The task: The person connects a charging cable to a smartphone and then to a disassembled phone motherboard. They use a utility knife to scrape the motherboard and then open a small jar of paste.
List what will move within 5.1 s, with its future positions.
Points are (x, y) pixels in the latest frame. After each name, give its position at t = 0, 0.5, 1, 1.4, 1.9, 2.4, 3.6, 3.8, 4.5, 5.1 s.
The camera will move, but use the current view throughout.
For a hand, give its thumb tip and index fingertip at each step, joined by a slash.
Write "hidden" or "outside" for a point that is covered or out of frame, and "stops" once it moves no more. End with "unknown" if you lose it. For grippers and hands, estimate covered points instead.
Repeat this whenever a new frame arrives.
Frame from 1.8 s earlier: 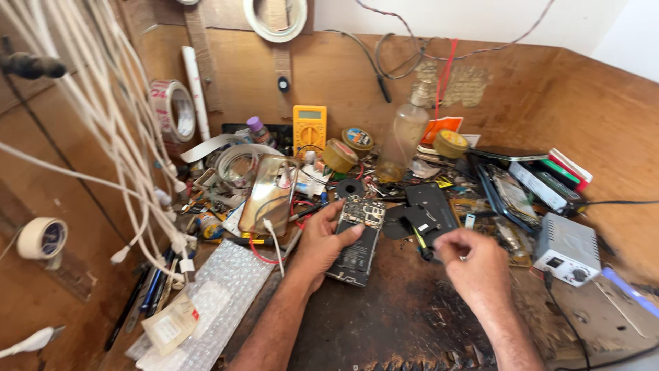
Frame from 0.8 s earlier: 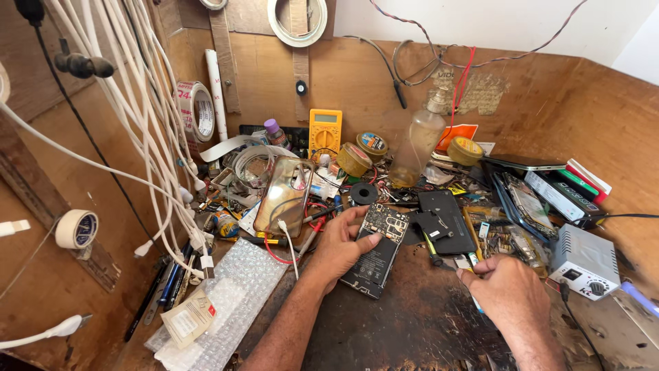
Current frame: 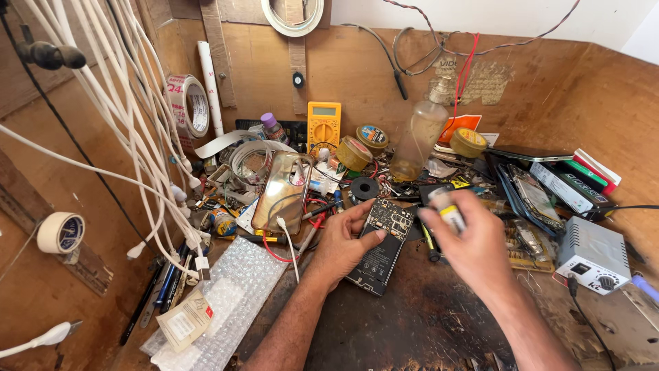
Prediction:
utility knife blade in white and yellow sleeve: (451, 214) (403, 227) (397, 228) (408, 218) (389, 235) (404, 220) (393, 229) (405, 218) (409, 223) (415, 218)
right hand: (430, 215)/(437, 207) (411, 226)/(409, 212) (406, 227)/(408, 215) (406, 217)/(417, 219) (403, 232)/(402, 220) (405, 218)/(409, 215) (402, 227)/(402, 213) (406, 216)/(412, 214) (418, 223)/(413, 227) (419, 222)/(421, 219)

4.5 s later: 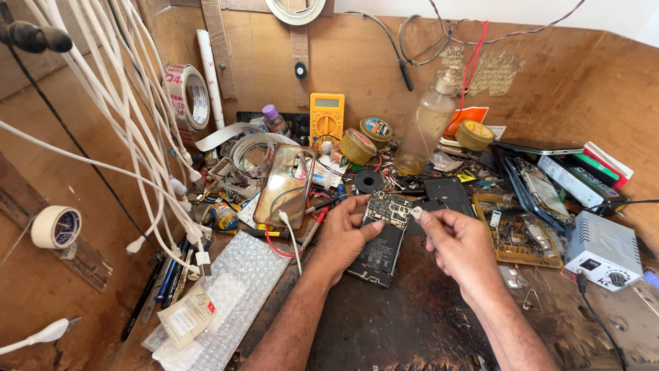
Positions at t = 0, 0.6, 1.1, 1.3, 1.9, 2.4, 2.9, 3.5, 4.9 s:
utility knife blade in white and yellow sleeve: (422, 218) (426, 214) (424, 212) (425, 213) (439, 233) (435, 231) (429, 216) (451, 215) (437, 203)
left hand: (381, 225)/(375, 199) (381, 226)/(373, 194) (380, 227)/(373, 194) (380, 227)/(376, 194) (381, 228)/(384, 196) (383, 228)/(382, 194) (386, 229)/(384, 194) (387, 227)/(390, 207) (386, 228)/(390, 203)
right hand: (424, 218)/(418, 222) (425, 217)/(427, 214) (421, 212)/(424, 211) (421, 210)/(421, 211) (428, 211)/(424, 209) (426, 213)/(423, 210) (423, 217)/(424, 226) (424, 219)/(432, 224) (436, 202)/(435, 201)

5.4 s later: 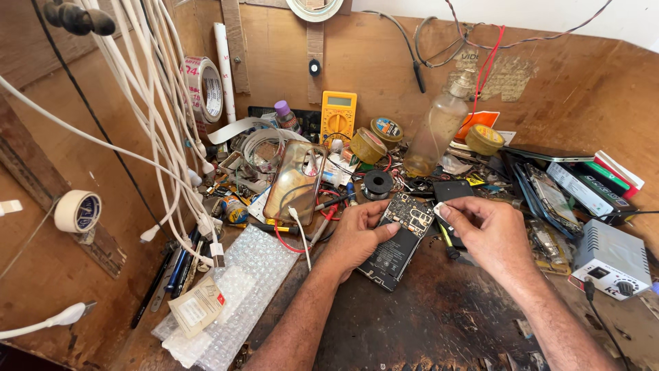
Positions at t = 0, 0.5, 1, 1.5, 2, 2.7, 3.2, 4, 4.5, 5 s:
phone motherboard: (410, 212) (409, 213) (409, 214) (410, 214) (411, 212) (395, 238) (381, 289) (381, 289) (397, 277) (435, 254)
utility knife blade in white and yellow sleeve: (443, 212) (452, 228) (449, 223) (456, 230) (447, 218) (455, 227) (459, 234) (486, 267) stops
left hand: (397, 229)/(401, 204) (395, 227)/(402, 201) (395, 227)/(403, 202) (396, 228)/(403, 200) (396, 228)/(402, 199) (398, 231)/(405, 197) (387, 222)/(386, 192) (378, 222)/(384, 198) stops
right hand: (444, 212)/(446, 209) (444, 214)/(439, 209) (444, 213)/(443, 202) (443, 213)/(439, 209) (445, 213)/(442, 206) (436, 222)/(434, 211) (463, 235)/(466, 228) (374, 316)/(396, 262) (405, 288)/(407, 271) (447, 252)/(449, 245)

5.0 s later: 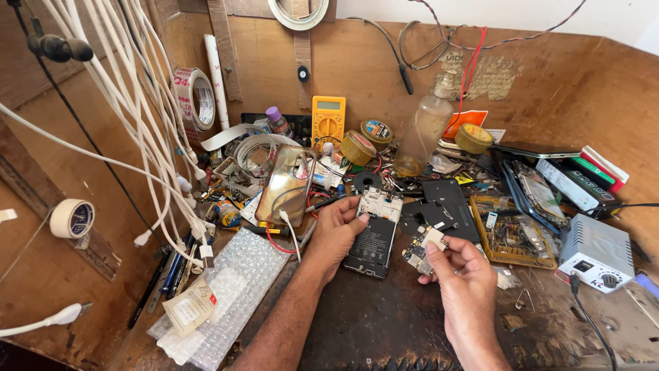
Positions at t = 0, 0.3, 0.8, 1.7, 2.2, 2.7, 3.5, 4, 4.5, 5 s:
disassembled smartphone body: (373, 234) (374, 235) (365, 229) (394, 194) (445, 197) (454, 204) (458, 222) stops
phone motherboard: (424, 249) (424, 247) (432, 242) (434, 243) (462, 248) (461, 248) (449, 237) (405, 225) (362, 211) (363, 209)
small black plastic phone cover plate: (426, 215) (426, 215) (426, 215) (426, 215) (426, 215) (426, 215) (426, 215) (426, 215) (416, 212) (406, 208)
left hand: (368, 216)/(371, 199) (367, 223)/(371, 198) (357, 216)/(357, 196) (383, 182)/(392, 176) (437, 185)/(433, 178) (442, 195)/(433, 179) (409, 217)/(411, 207) (395, 218)/(402, 207) (346, 210)/(353, 193) (345, 209)/(352, 190)
right hand: (432, 246)/(435, 240) (430, 247)/(434, 234) (440, 246)/(447, 233) (449, 247)/(459, 235) (475, 253)/(496, 245) (470, 252)/(490, 244) (453, 249)/(480, 235) (422, 246)/(426, 224) (380, 226)/(384, 213) (400, 230)/(398, 220)

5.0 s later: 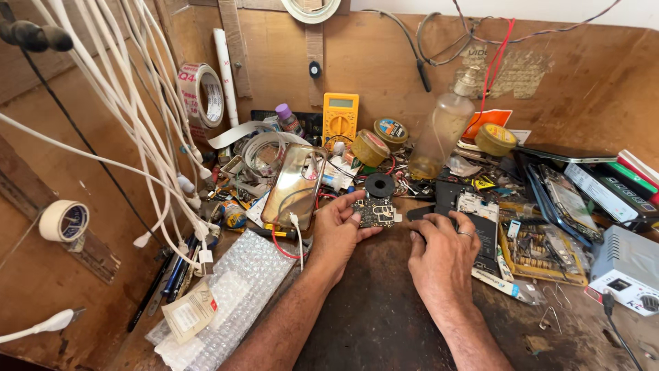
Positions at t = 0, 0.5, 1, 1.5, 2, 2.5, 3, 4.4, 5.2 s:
phone motherboard: (376, 212) (382, 215) (395, 221) (399, 220) (397, 219) (398, 218) stops
left hand: (357, 213)/(365, 193) (365, 216)/(375, 196) (376, 221)/(384, 198) (382, 224)/(390, 203) (386, 224)/(388, 209) (377, 218)/(387, 206) (375, 209)/(387, 196) (379, 212)/(387, 197) (382, 206)/(388, 204)
right hand: (416, 237)/(413, 226) (413, 228)/(421, 207) (394, 240)/(410, 206) (400, 239)/(416, 207) (399, 239)/(417, 204) (400, 238)/(419, 206) (402, 233)/(420, 209) (406, 237)/(424, 204) (415, 229)/(424, 215)

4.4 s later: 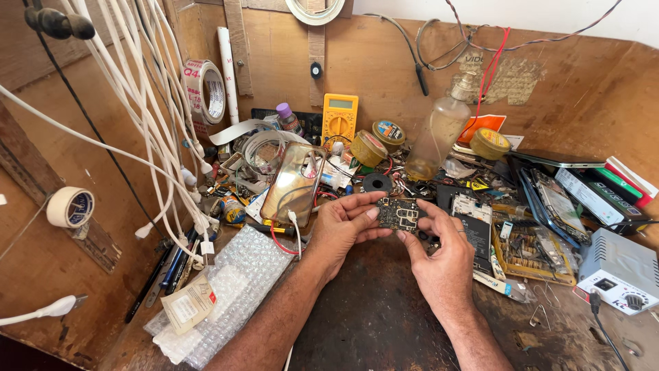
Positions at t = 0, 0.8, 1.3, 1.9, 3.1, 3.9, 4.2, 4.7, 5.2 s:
phone motherboard: (397, 213) (400, 217) (383, 216) (389, 215) (392, 228) stops
left hand: (376, 210)/(384, 196) (379, 204)/(385, 203) (371, 217)/(373, 189) (378, 210)/(385, 196) (388, 227)/(396, 212) (388, 225)/(396, 211) (379, 209)/(398, 212) (390, 216)/(407, 227) (391, 217)/(405, 232)
right hand: (402, 235)/(420, 203) (411, 228)/(420, 214) (412, 231)/(409, 214) (405, 226)/(403, 217) (399, 240)/(398, 228) (400, 238)/(400, 228) (415, 225)/(416, 215) (415, 224)/(416, 215) (407, 230)/(413, 217)

